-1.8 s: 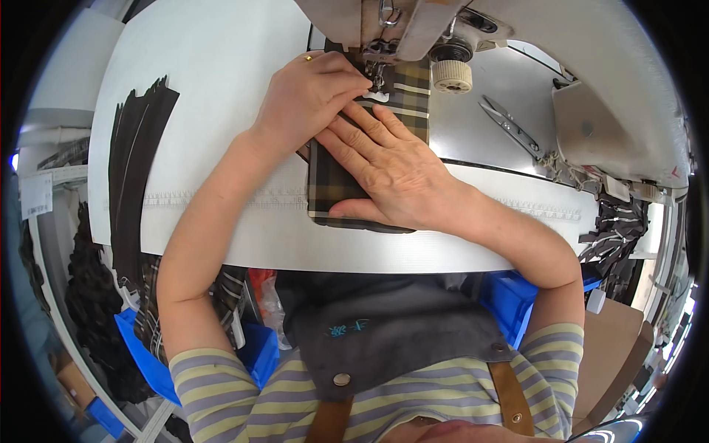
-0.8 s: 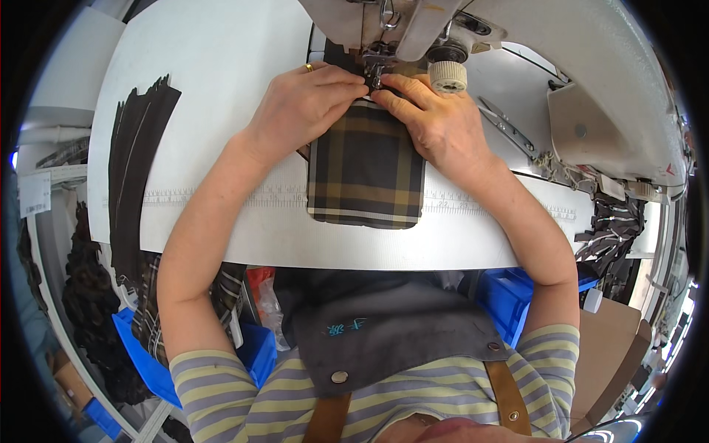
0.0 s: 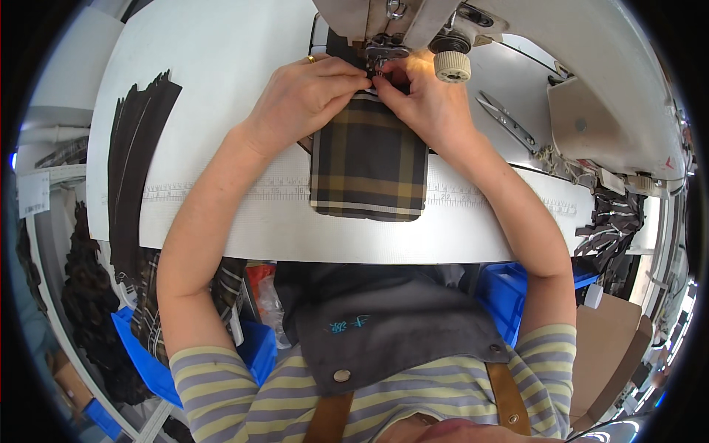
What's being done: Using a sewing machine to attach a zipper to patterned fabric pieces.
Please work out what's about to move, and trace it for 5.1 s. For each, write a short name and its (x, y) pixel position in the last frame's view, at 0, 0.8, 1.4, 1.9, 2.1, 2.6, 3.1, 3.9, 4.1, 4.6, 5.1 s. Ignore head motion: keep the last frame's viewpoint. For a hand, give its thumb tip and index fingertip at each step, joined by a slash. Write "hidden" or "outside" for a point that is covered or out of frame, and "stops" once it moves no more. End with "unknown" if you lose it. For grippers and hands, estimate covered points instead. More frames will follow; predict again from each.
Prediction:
plaid fabric panel with zipper: (370, 131) (370, 132) (367, 117) (368, 112) (371, 106) (372, 110) (372, 109) (369, 108) (367, 103) (299, 36) (257, 198)
metal thread snips: (507, 121) (507, 121) (507, 121) (507, 121) (507, 121) (507, 121) (507, 121) (507, 121) (512, 101) (522, 94) (527, 99)
left hand: (348, 92)/(363, 82) (343, 89)/(363, 79) (343, 78)/(363, 73) unknown
right hand: (375, 83)/(387, 75) (412, 105)/(375, 85) (405, 102)/(378, 79) (402, 95)/(376, 73) (583, 170)/(581, 140) (673, 194)/(672, 185) (678, 194)/(671, 185) (569, 166)/(569, 142) (514, 109)/(505, 84) (520, 99)/(518, 79) (367, 159)/(356, 114)

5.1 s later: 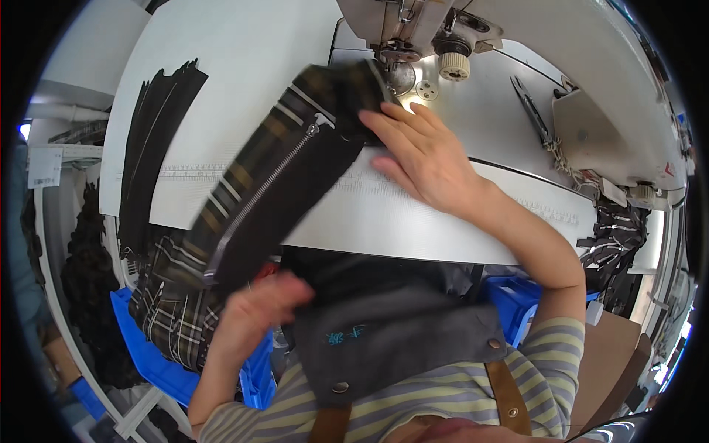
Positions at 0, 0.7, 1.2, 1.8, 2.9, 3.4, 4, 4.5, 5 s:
plaid fabric panel with zipper: (271, 183) (420, 186) (386, 189) (376, 179) (377, 167) stops
left hand: (271, 301)/(292, 285) (429, 233)/(441, 193) (359, 136)/(368, 91) (357, 94)/(369, 65) (370, 117)/(377, 93) (374, 120)/(379, 96) (369, 158)/(376, 134) (365, 115)/(380, 100) (367, 107)/(377, 94)
right hand: (377, 156)/(370, 113) (434, 73)/(446, 57) (397, 161)/(400, 119) (414, 150)/(413, 141) (417, 120)/(404, 107) (411, 127)/(402, 108) (400, 133)/(394, 109) (387, 138)/(387, 107) (386, 140)/(386, 107)

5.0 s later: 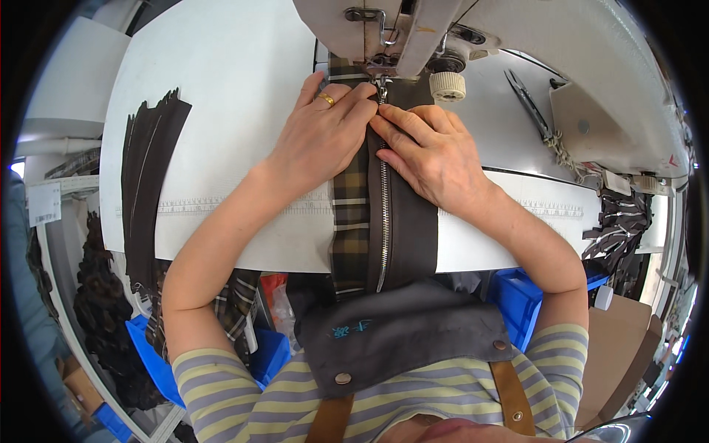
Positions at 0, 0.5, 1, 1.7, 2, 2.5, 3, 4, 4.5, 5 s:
plaid fabric panel with zipper: (374, 186) (381, 173) (383, 174) (375, 194) (374, 194) (385, 187) stops
dark fabric strip: (150, 183) (150, 183) (166, 175) (294, 244) (294, 218) (347, 193) (340, 195) stops
left hand: (358, 120)/(367, 105) (306, 158)/(303, 135) (185, 115)/(172, 119) (254, 255)/(288, 197) (252, 162)/(286, 130) (341, 130)/(370, 103) (339, 124)/(368, 103) (342, 129)/(378, 106) (340, 126)/(375, 109) (344, 131)/(376, 109)
right hand: (381, 153)/(378, 119) (399, 147)/(385, 113) (401, 144)/(389, 113) (389, 145)/(381, 116) (386, 146)/(384, 118) (387, 154)/(385, 123) (386, 157)/(384, 125) (408, 122)/(399, 101) (405, 106)/(382, 94) (386, 151)/(395, 96)

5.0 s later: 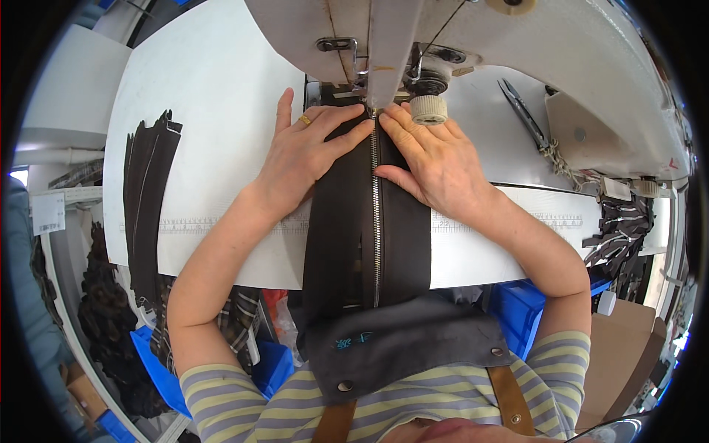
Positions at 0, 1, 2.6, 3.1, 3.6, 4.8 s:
metal thread snips: (523, 113) (523, 113) (523, 113) (523, 113) (523, 113) (427, 136)

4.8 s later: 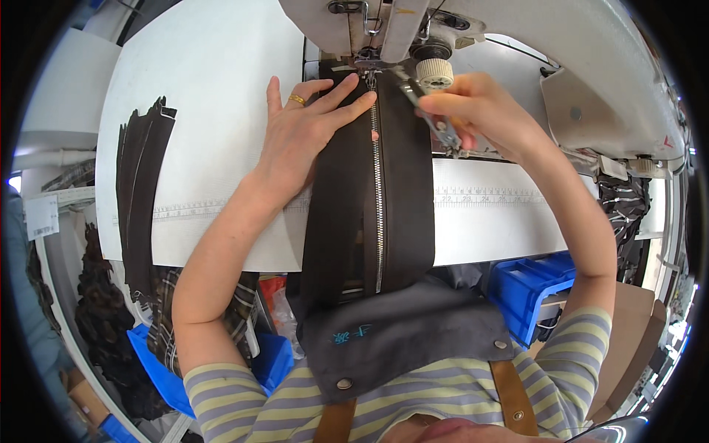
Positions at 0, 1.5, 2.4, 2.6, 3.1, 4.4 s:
metal thread snips: (428, 111) hidden (530, 110) stops
left hand: (330, 130)/(371, 95) (344, 131)/(370, 96) (336, 130)/(372, 94) (333, 130)/(371, 96) (339, 134)/(372, 95) (348, 142)/(365, 107)
right hand: (430, 102)/(442, 120) (464, 100)/(462, 84) (386, 87)/(388, 77) (385, 79)/(385, 70) (390, 84)/(393, 87) (376, 87)/(383, 83)

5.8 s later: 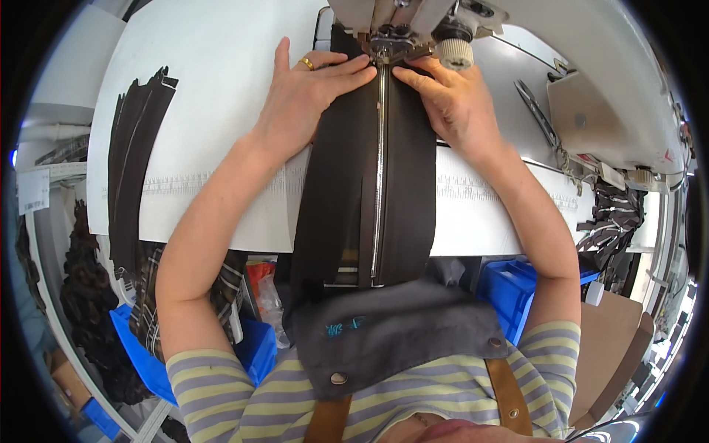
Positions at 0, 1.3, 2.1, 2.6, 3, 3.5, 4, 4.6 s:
plaid fabric panel with zipper: (381, 168) (384, 178) (385, 169) (384, 165) (383, 146) (382, 140) (378, 130) (379, 123)
dark fabric strip: (335, 172) (353, 185) (353, 172) (352, 168) (353, 147) (355, 109) (351, 71) (349, 54)
left hand: (339, 93)/(368, 70) (351, 228)/(366, 207) (367, 127)/(370, 90) (374, 128)/(375, 87) (372, 135)/(370, 92) (370, 128)/(371, 86) (360, 115)/(370, 85) (361, 105)/(366, 80)
right hand: (422, 95)/(395, 69) (394, 259)/(384, 233) (390, 263)/(377, 233) (389, 256)/(377, 220) (388, 251)/(376, 218) (405, 192)/(382, 164) (407, 136)/(381, 113) (429, 70)/(414, 72)

